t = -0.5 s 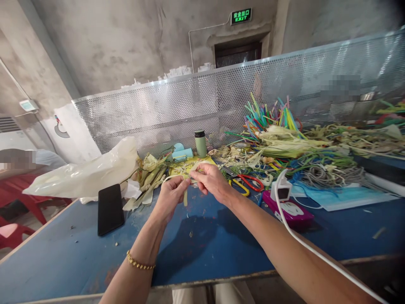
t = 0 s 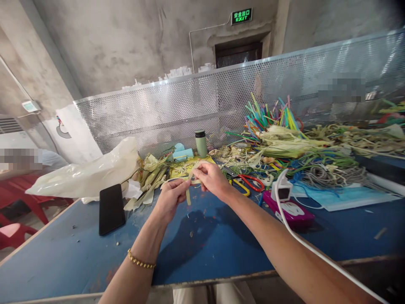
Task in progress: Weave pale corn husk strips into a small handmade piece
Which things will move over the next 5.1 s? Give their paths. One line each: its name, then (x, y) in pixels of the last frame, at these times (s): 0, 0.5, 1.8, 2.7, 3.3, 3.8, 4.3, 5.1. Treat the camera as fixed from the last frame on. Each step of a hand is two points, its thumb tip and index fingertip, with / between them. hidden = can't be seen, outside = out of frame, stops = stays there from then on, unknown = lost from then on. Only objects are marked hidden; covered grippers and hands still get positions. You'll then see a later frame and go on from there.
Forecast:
pale woven corn husk strips: (190, 179) (187, 181) (191, 177) (192, 184) (188, 181) (188, 179) (187, 178) (188, 187)
left hand: (191, 180)/(186, 192) (188, 180)/(187, 186) (193, 184)/(191, 192) (199, 187)/(197, 193) (195, 185)/(193, 183) (193, 183)/(189, 185) (190, 181)/(188, 176) (204, 200)/(199, 202)
right hand: (193, 169)/(195, 173) (189, 184)/(193, 191) (194, 169)/(200, 178) (190, 175)/(195, 180) (187, 178)/(193, 185) (190, 181)/(191, 185) (190, 180)/(190, 183) (187, 190)/(193, 192)

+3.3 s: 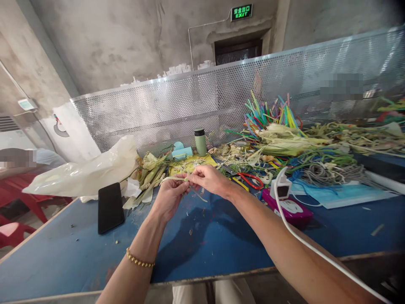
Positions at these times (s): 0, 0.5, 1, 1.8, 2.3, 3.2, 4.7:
pale woven corn husk strips: (187, 179) (187, 177) (187, 176) (188, 185) (195, 189) (198, 194) (193, 187)
left hand: (194, 183)/(192, 181) (192, 182)/(189, 184) (189, 180)/(188, 175) (203, 198)/(199, 200) (201, 194)/(197, 198) (205, 194)/(201, 202) (195, 186)/(192, 190)
right hand: (186, 177)/(192, 184) (190, 179)/(191, 183) (190, 178)/(190, 182) (187, 188)/(193, 190) (189, 180)/(197, 185) (189, 178)/(197, 184) (195, 181)/(196, 185)

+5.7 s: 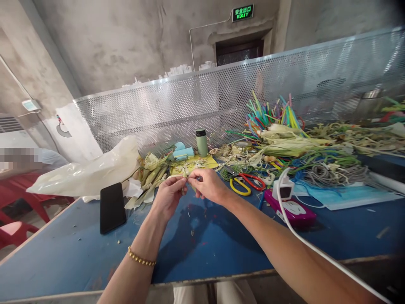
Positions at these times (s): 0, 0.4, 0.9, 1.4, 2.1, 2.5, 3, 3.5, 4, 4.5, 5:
right hand: (188, 181)/(189, 187) (189, 182)/(190, 187) (188, 182)/(190, 188) (191, 171)/(192, 176) (190, 177)/(192, 182) (188, 177)/(191, 180) (190, 180)/(190, 183) (188, 179)/(189, 182) (188, 177)/(189, 185) (187, 179)/(191, 184) (192, 169)/(198, 174)

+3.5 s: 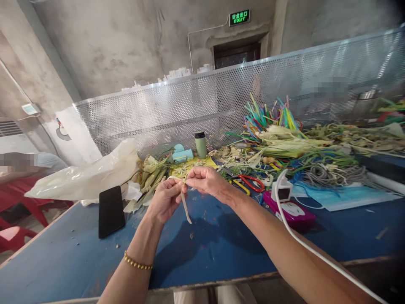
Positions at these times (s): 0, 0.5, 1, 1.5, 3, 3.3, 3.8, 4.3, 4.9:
pale woven corn husk strips: (184, 182) (184, 182) (183, 183) (190, 181) (187, 186) (187, 185) (191, 184) (193, 186) (188, 178)
left hand: (186, 183)/(183, 188) (186, 182)/(183, 187) (186, 182)/(184, 187) (193, 186)/(189, 188) (196, 196)/(195, 198) (197, 194)/(193, 199) (196, 189)/(195, 194) (196, 187)/(197, 192) (187, 186)/(187, 182)
right hand: (186, 182)/(188, 185) (186, 180)/(188, 188) (185, 181)/(189, 187) (191, 171)/(196, 176) (189, 182)/(193, 187) (188, 181)/(192, 186) (186, 179)/(190, 183) (186, 177)/(190, 182) (189, 182)/(191, 186)

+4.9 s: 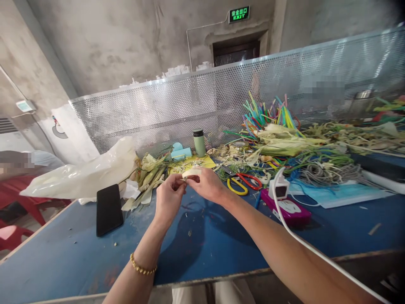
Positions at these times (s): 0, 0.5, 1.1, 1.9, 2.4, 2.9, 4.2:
left hand: (185, 185)/(186, 180) (188, 185)/(185, 184) (189, 184)/(186, 185) (187, 180)/(186, 187) (184, 178)/(181, 190) (183, 176)/(181, 188) (184, 180)/(184, 177)

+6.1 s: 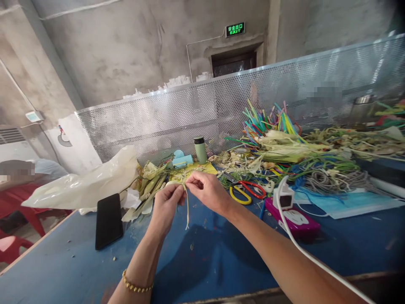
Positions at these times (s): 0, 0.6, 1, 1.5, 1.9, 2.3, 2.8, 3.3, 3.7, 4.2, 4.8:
pale woven corn husk strips: (184, 183) (184, 186) (184, 187) (180, 186) (182, 187) (185, 187) (188, 191) (187, 191) (190, 195) (191, 194) (186, 189)
left hand: (186, 186)/(186, 199) (185, 185)/(187, 203) (183, 185)/(185, 202) (176, 180)/(185, 190) (183, 185)/(183, 191) (185, 186)/(189, 191) (192, 194)/(190, 199) (190, 194)/(190, 198) (192, 196)/(189, 204) (196, 200)/(194, 200) (192, 191)/(191, 199)
right hand: (189, 186)/(190, 189) (189, 184)/(190, 192) (190, 185)/(190, 192) (189, 184)/(190, 189) (188, 185)/(190, 191) (185, 182)/(188, 186) (188, 186)/(190, 191) (188, 183)/(192, 191) (195, 177)/(196, 181) (187, 183)/(197, 188) (188, 176)/(196, 187)

